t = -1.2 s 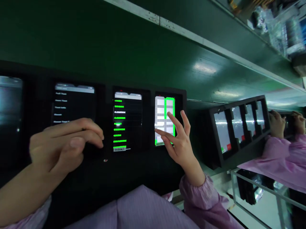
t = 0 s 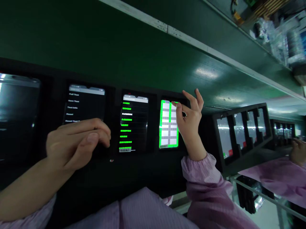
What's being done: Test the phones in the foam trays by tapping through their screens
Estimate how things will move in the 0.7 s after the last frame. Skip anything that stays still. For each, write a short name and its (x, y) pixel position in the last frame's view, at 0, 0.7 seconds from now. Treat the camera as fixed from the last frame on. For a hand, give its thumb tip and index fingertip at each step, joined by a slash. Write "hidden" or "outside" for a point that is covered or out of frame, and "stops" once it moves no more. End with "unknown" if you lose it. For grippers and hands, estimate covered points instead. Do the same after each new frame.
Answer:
left hand: (107, 132)/(110, 139) (95, 127)/(106, 148)
right hand: (179, 104)/(170, 104) (167, 114)/(160, 113)

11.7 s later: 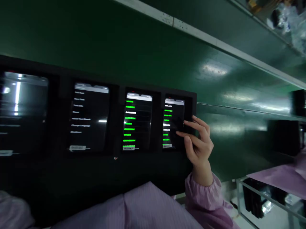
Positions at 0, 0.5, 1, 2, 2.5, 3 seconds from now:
black foam tray holding four phones: (116, 121) hidden hidden (158, 122) stops
right hand: (186, 135)/(175, 133) (176, 133)/(169, 127) (173, 126)/(170, 116) (185, 111)/(176, 107) (172, 108)/(170, 98) (165, 112)/(163, 102)

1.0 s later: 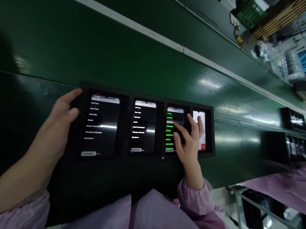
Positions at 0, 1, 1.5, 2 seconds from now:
right hand: (174, 132)/(172, 124) (185, 120)/(177, 116) (174, 117)/(173, 108) (168, 120)/(166, 111)

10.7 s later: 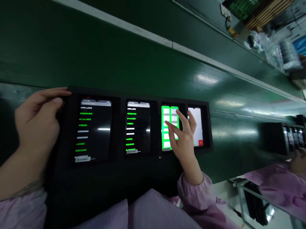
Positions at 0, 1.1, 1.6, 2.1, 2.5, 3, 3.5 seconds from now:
right hand: (171, 126)/(164, 122) (172, 120)/(164, 115) (180, 121)/(172, 116) (175, 121)/(167, 117) (157, 127)/(150, 118) (148, 134)/(140, 130) (142, 144)/(136, 145)

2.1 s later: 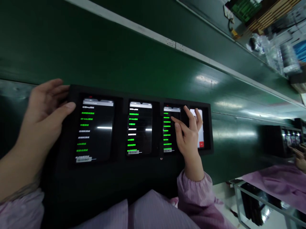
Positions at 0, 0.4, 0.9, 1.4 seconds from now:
right hand: (177, 123)/(169, 118) (159, 128)/(152, 119) (151, 135)/(142, 131) (144, 145)/(138, 146)

